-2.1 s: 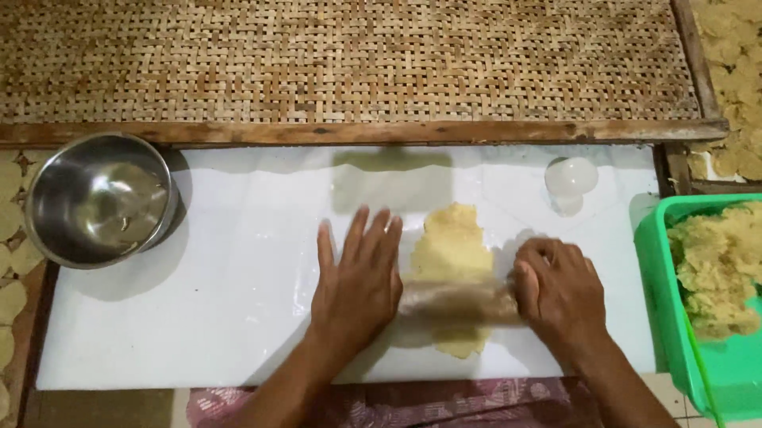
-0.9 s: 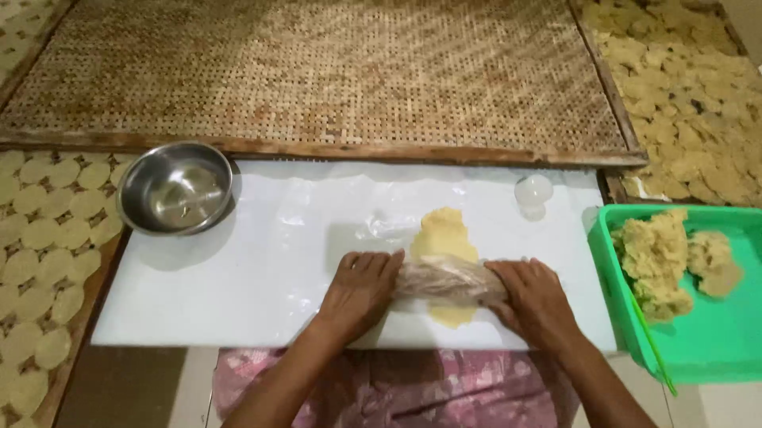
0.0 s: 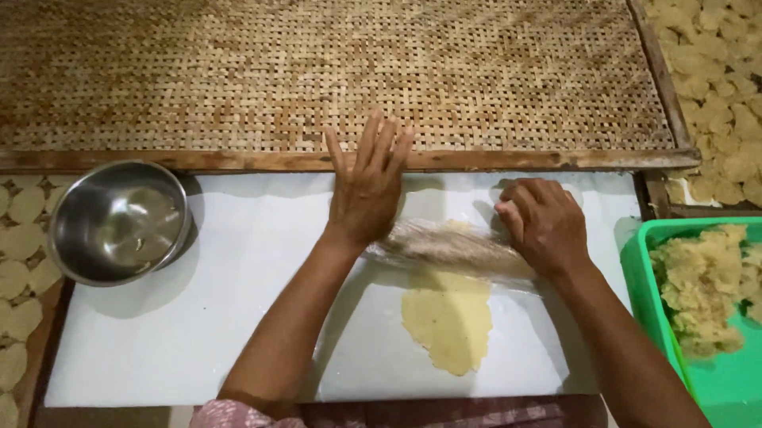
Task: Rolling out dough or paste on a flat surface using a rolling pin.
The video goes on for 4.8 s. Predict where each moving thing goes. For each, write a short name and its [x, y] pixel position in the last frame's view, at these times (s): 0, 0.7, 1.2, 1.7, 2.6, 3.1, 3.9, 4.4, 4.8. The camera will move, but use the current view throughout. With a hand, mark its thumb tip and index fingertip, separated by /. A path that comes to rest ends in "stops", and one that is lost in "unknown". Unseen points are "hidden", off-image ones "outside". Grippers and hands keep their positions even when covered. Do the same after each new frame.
plastic-wrapped wooden rolling pin: [450, 251] [437, 283] [434, 304] [428, 322] [427, 336] [425, 355] [456, 349] stops
left hand: [394, 173]/[411, 130] [385, 252]/[383, 211] [386, 288]/[371, 258] [379, 310]/[364, 278] [373, 333]/[359, 300] [370, 358]/[360, 323] [375, 367]/[377, 329] [375, 369]/[380, 331] [376, 364]/[370, 323]
right hand: [494, 207]/[507, 199] [484, 263]/[483, 234] [494, 293]/[484, 262] [490, 314]/[478, 275] [490, 329]/[478, 291] [495, 361]/[480, 320] [563, 371]/[565, 344] [555, 352]/[560, 345] [579, 381]/[565, 343]

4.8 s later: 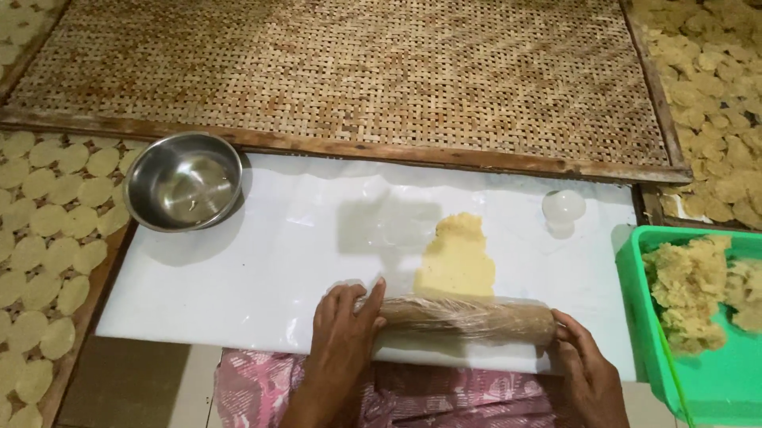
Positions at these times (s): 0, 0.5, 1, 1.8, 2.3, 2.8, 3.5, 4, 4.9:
plastic-wrapped wooden rolling pin: [458, 319] [453, 295] [456, 250] [464, 278] [467, 248] [457, 305] [451, 239] [456, 211] [443, 223]
left hand: [384, 323]/[382, 283] [402, 300]/[380, 271] [415, 267]/[409, 231] [439, 258]/[436, 208] [426, 196]/[440, 157] [443, 328]/[434, 265] [432, 229]/[430, 176] [431, 176]/[439, 138] [405, 192]/[415, 154]
right hand: [566, 348]/[555, 318] [546, 307]/[548, 279] [500, 273]/[506, 232] [523, 261]/[521, 261] [516, 207]/[520, 210] [506, 323]/[517, 279] [490, 230]/[491, 197] [501, 184]/[500, 154] [491, 212]/[487, 184]

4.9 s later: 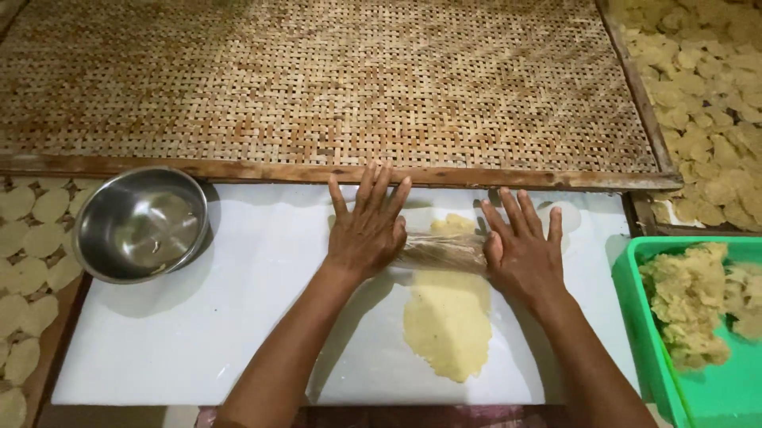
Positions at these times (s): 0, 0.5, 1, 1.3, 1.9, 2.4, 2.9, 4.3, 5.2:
plastic-wrapped wooden rolling pin: [441, 251] [434, 256] [424, 264] [418, 268] [404, 289] [452, 276] [462, 285] [439, 307] [431, 340]
left hand: [398, 220]/[408, 180] [388, 228]/[387, 190] [380, 243]/[372, 208] [370, 252]/[366, 217] [357, 287]/[354, 244] [398, 277]/[408, 232] [442, 241]/[437, 191] [395, 292]/[379, 263] [382, 342]/[368, 304]
right hand: [490, 236]/[484, 205] [487, 246]/[484, 214] [477, 260]/[474, 227] [471, 272]/[469, 234] [454, 309]/[461, 267] [511, 316]/[506, 266] [511, 278]/[506, 249] [485, 313]/[480, 278] [487, 358]/[480, 318]

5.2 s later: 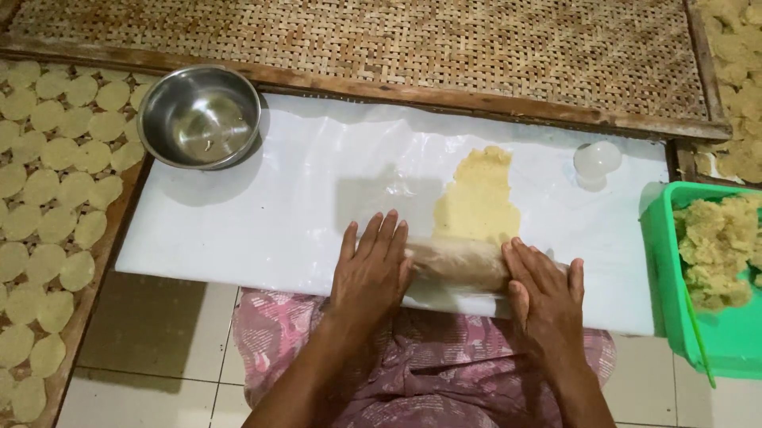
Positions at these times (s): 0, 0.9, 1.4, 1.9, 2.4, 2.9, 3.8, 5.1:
plastic-wrapped wooden rolling pin: [458, 263] [455, 211] [463, 199] [465, 222] [481, 237] [484, 251] [473, 251] [479, 224]
left hand: [411, 261]/[401, 224] [419, 246]/[409, 200] [441, 194]/[420, 153] [468, 235]/[439, 192] [477, 270]/[458, 220] [485, 293]/[471, 241] [424, 254]/[432, 226] [450, 206]/[445, 163]
right hand: [512, 283]/[508, 248] [501, 214]/[493, 180] [471, 152]/[469, 116] [518, 185]/[505, 141] [545, 207]/[535, 171] [556, 237]/[553, 196] [504, 275]/[517, 236] [519, 218]/[524, 188]

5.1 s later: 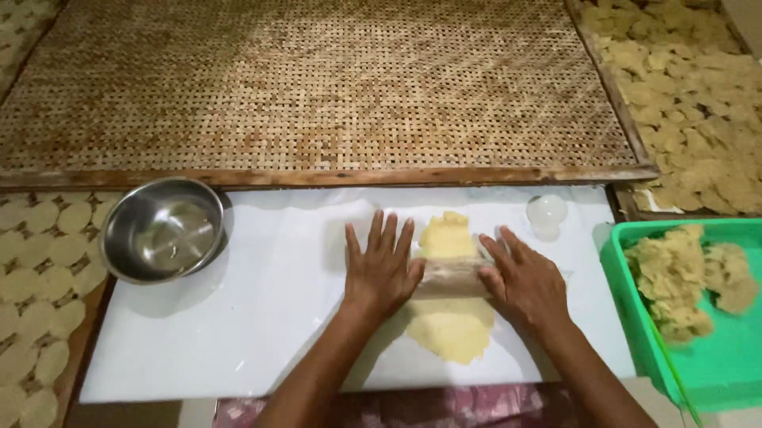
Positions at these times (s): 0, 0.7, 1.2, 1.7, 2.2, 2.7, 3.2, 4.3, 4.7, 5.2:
plastic-wrapped wooden rolling pin: [450, 277] [449, 262] [445, 229] [442, 219] [434, 241] [443, 215] [442, 225] [435, 241] [433, 253] [429, 271]
left hand: [419, 263]/[409, 223] [420, 272]/[402, 244] [407, 209]/[413, 167] [394, 187]/[412, 139] [388, 220]/[385, 194] [411, 220]/[397, 186] [394, 230]/[392, 200] [402, 213]/[406, 172] [390, 234]/[384, 200] [395, 248]/[387, 205]
right hand: [486, 266]/[485, 236] [473, 276]/[480, 244] [488, 213]/[479, 180] [482, 194]/[477, 160] [467, 244]/[474, 208] [487, 240]/[477, 196] [471, 249]/[462, 213] [457, 230]/[454, 199] [446, 246]/[443, 220] [455, 258]/[442, 232]

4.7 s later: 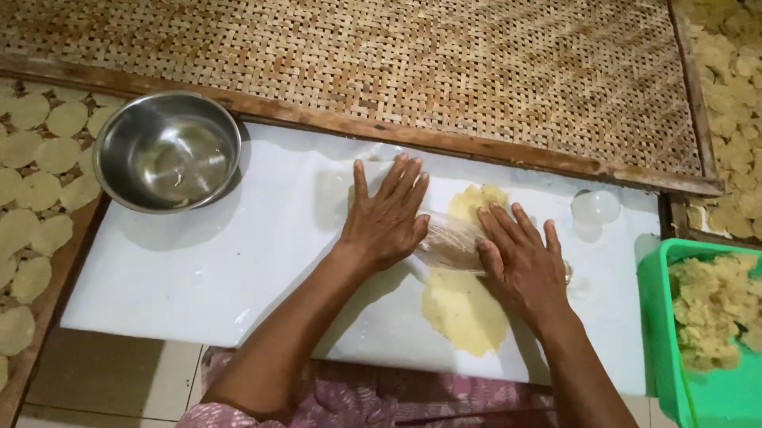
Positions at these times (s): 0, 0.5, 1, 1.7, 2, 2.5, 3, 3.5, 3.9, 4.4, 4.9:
plastic-wrapped wooden rolling pin: [464, 247] [458, 266] [446, 275] [434, 309] [435, 331] [461, 321] [480, 288] [507, 237] [483, 281] [491, 255] [522, 207]
left hand: [423, 217]/[421, 178] [427, 235]/[429, 186] [398, 235]/[401, 193] [378, 288]/[370, 246] [376, 325]/[368, 274] [407, 329]/[410, 276] [448, 261]/[452, 204] [467, 175]/[495, 123] [453, 264]/[454, 230] [459, 222]/[458, 203] [490, 146]/[533, 109]
right hand: [481, 243]/[481, 212] [488, 258]/[478, 226] [468, 264]/[469, 225] [459, 313]/[466, 267] [464, 352]/[478, 298] [507, 351]/[513, 308] [540, 283]/[535, 287] [573, 213]/[575, 221] [507, 310]/[524, 275] [511, 273]/[524, 249] [578, 193]/[575, 159]

